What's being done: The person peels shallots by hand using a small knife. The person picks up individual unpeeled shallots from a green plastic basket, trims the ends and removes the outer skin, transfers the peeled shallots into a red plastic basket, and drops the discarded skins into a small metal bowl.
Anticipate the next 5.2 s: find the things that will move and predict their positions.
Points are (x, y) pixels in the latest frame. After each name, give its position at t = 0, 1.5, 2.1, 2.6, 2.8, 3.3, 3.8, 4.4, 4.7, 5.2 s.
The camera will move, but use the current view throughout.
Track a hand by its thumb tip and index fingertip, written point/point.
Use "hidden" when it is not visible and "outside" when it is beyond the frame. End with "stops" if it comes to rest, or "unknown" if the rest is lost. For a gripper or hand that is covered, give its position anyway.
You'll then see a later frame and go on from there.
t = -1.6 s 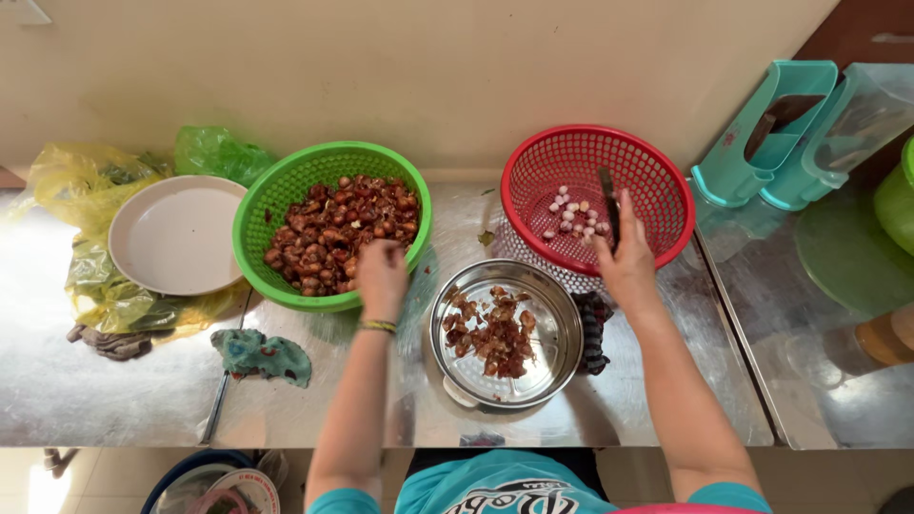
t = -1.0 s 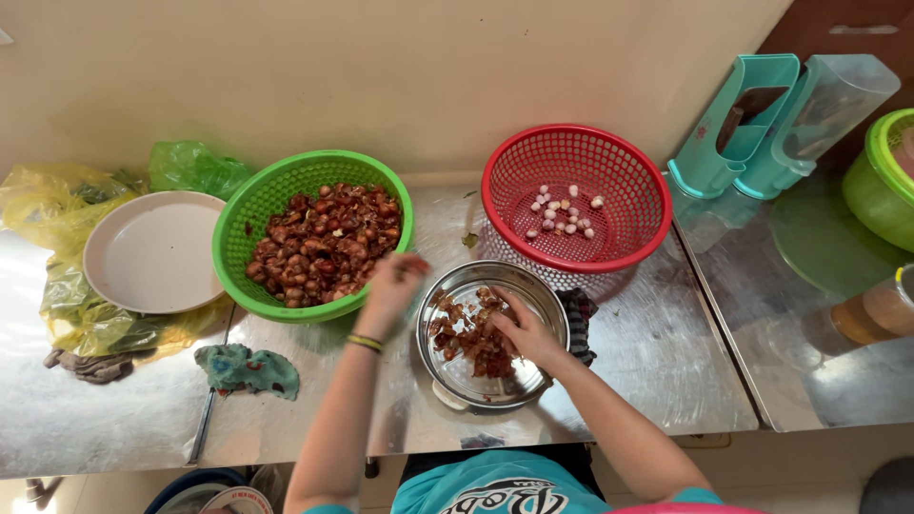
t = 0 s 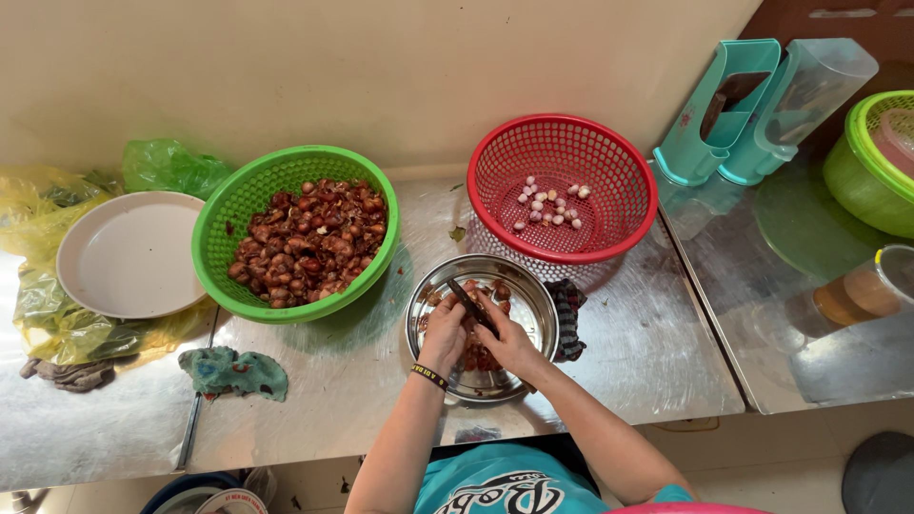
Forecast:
small dark knife: (483, 317) (514, 337) (520, 344) (516, 342) (508, 338) (510, 343) (496, 333) (517, 322) (513, 330) (560, 218)
small shallot: (460, 303) (474, 296) (473, 302) (472, 303) (472, 302) (477, 294) (472, 302) (465, 296) (506, 317) (573, 213)
left hand: (467, 299)/(471, 288) (465, 302)/(470, 294) (469, 306)/(472, 295) (469, 307)/(471, 296) (470, 306)/(472, 296) (469, 298)/(473, 287) (475, 300)/(473, 293) (452, 293)/(467, 296) (453, 291)/(455, 286) (496, 285)/(495, 281)
right hand: (476, 328)/(480, 291) (497, 326)/(491, 291) (502, 324)/(493, 296) (495, 328)/(485, 298) (498, 323)/(484, 300) (494, 322)/(493, 290) (483, 324)/(484, 297) (513, 298)/(498, 297) (503, 309)/(494, 292) (547, 234)/(572, 194)

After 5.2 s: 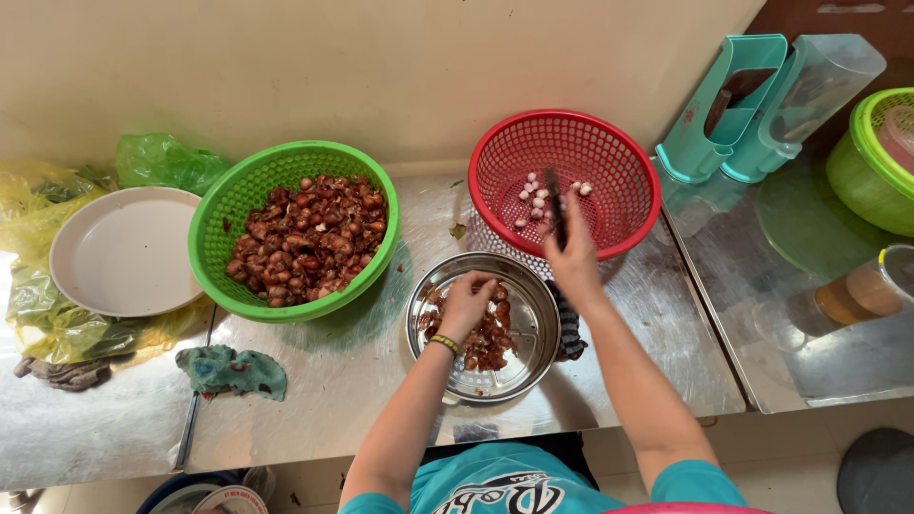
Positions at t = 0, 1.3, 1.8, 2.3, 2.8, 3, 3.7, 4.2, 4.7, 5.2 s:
small dark knife: (558, 217) (488, 313) (481, 312) (502, 321) (491, 312) (504, 319) (521, 316) (497, 328) (499, 333) (489, 317)
small shallot: (486, 286) (464, 300) (463, 305) (481, 299) (468, 299) (474, 296) (468, 293) (469, 299) stops
left hand: (493, 284)/(492, 280) (476, 297)/(478, 286) (468, 300)/(483, 294) (473, 302)/(482, 296) (482, 302)/(477, 296) (475, 301)/(478, 293) (461, 293)/(470, 292) (473, 301)/(478, 300) (464, 297)/(467, 297) (466, 302)/(471, 292)
right hand: (545, 233)/(570, 193) (488, 320)/(488, 290) (486, 321)/(487, 299) (504, 301)/(501, 291) (489, 317)/(492, 296) (502, 305)/(494, 299) (524, 298)/(506, 291) (492, 314)/(484, 296) (492, 313)/(483, 296) (484, 322)/(482, 292)

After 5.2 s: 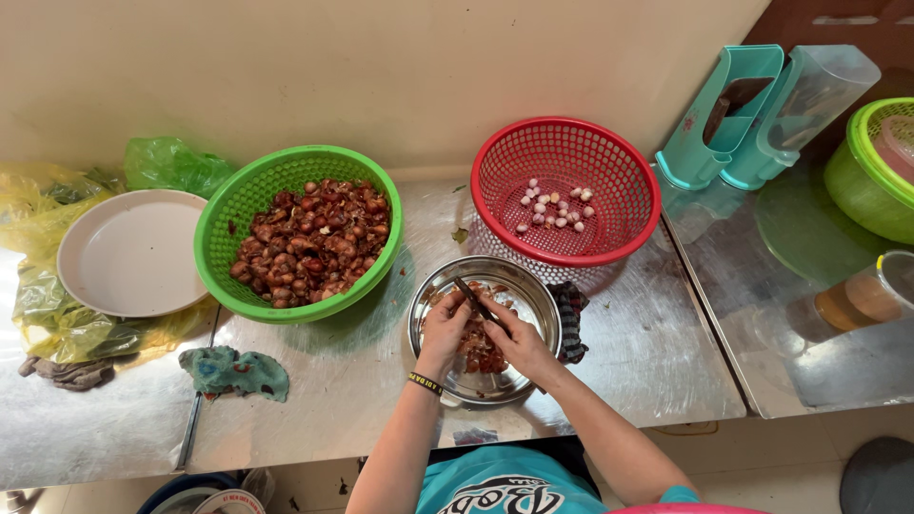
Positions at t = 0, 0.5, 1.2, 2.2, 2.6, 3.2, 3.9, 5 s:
small dark knife: (491, 317) (511, 328) (526, 317) (484, 322) (507, 338) (496, 309) (510, 339) (499, 334)
small shallot: (467, 304) (475, 302) (471, 305) (457, 307) (465, 302) (477, 316) (595, 230) (595, 230)
right hand: (487, 322)/(485, 293) (506, 308)/(492, 293) (523, 293)/(517, 274) (486, 332)/(479, 303) (495, 319)/(490, 296) (486, 322)/(497, 278) (491, 325)/(486, 300) (491, 322)/(488, 296)

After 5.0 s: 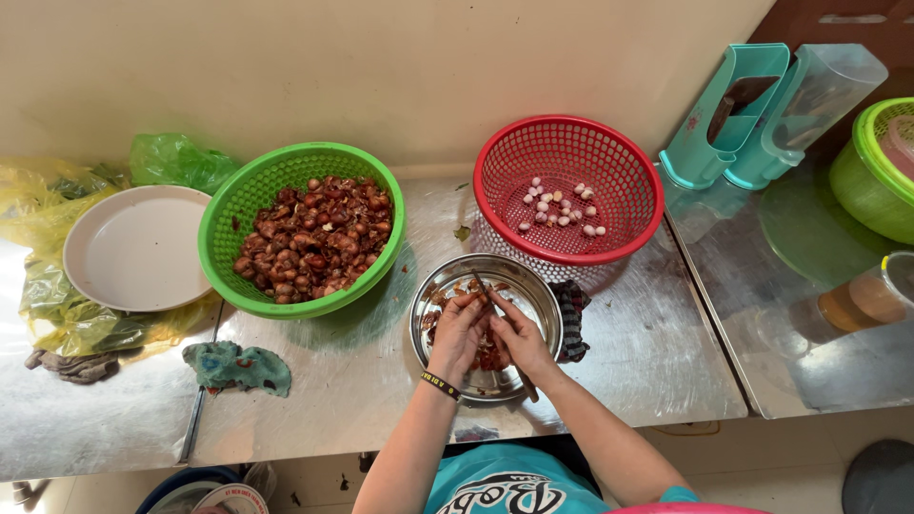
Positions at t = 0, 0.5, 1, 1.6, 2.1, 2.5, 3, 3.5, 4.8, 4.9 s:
small dark knife: (503, 333) (509, 332) (513, 324) (500, 333) (516, 331) (511, 337) (514, 330) (499, 338) (515, 321) (501, 311)
right hand: (495, 320)/(491, 294) (505, 311)/(490, 309) (513, 300)/(502, 306) (489, 326)/(490, 299) (512, 308)/(494, 300) (505, 315)/(485, 300) (509, 311)/(495, 293) (488, 324)/(484, 300) (500, 303)/(508, 263) (489, 318)/(494, 273)

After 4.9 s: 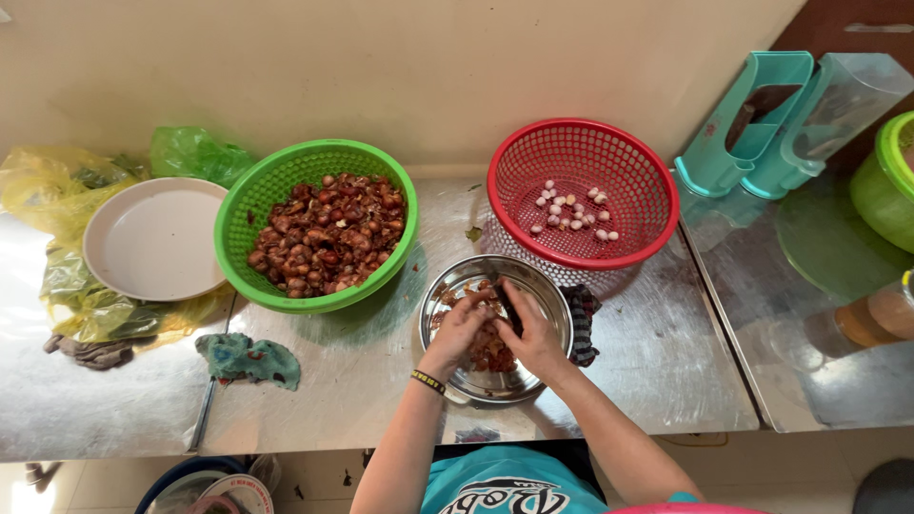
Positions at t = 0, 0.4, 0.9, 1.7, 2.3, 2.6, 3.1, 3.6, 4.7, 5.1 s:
small dark knife: (511, 313) (572, 216) (527, 304) (511, 311) (514, 314) (524, 325) (499, 315) (512, 325) (496, 318) (516, 328)
small shallot: (490, 308) (582, 216) hidden hidden hidden hidden hidden hidden hidden hidden
small shallot: hidden hidden (343, 231) (496, 306) (498, 307) (479, 300) (475, 306) (488, 303) (475, 305) (483, 301)
left hand: (486, 311)/(490, 295) (432, 259)/(435, 252) (366, 249)/(359, 239) (497, 311)/(502, 311) (498, 312)/(502, 309) (484, 305)/(483, 296) (485, 303)/(486, 293) (485, 303)/(489, 292) (474, 304)/(481, 299) (474, 304)/(477, 294)
right hand: (499, 319)/(504, 275) (567, 239)/(581, 197) (518, 306)/(512, 274) (499, 325)/(504, 284) (504, 310)/(503, 286) (521, 303)/(510, 300) (497, 331)/(500, 298) (516, 308)/(504, 319) (498, 329)/(490, 295) (514, 315)/(499, 295)

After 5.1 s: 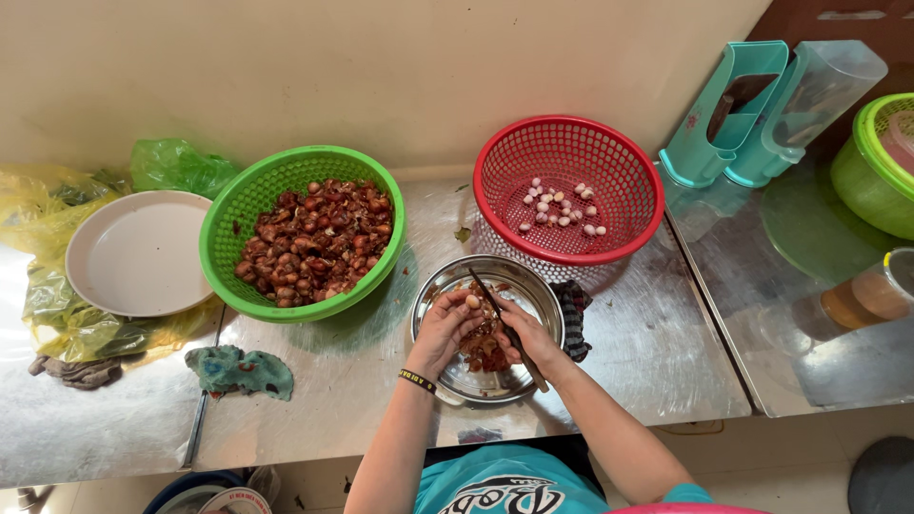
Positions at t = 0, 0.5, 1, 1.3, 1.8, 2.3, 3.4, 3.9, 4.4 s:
small dark knife: (507, 327) (504, 339) (502, 327) (484, 324) (509, 328) (516, 326) (516, 336) (493, 334) (493, 331)
small shallot: (473, 301) (469, 299) (469, 303) (465, 309) (474, 308) (463, 300) (584, 187) stops
left hand: (464, 305)/(467, 294) (464, 301)/(464, 293) (466, 304)/(468, 292) (466, 305)/(469, 295) (467, 305)/(476, 295) (452, 299)/(462, 292) (479, 322)/(469, 305) stops
right hand: (505, 314)/(489, 295) (491, 324)/(485, 295) (498, 304)/(497, 337) (479, 332)/(485, 293) (506, 312)/(489, 301) (512, 309)/(502, 294) (501, 313)/(497, 294) (485, 337)/(488, 300) (485, 333)/(489, 302)

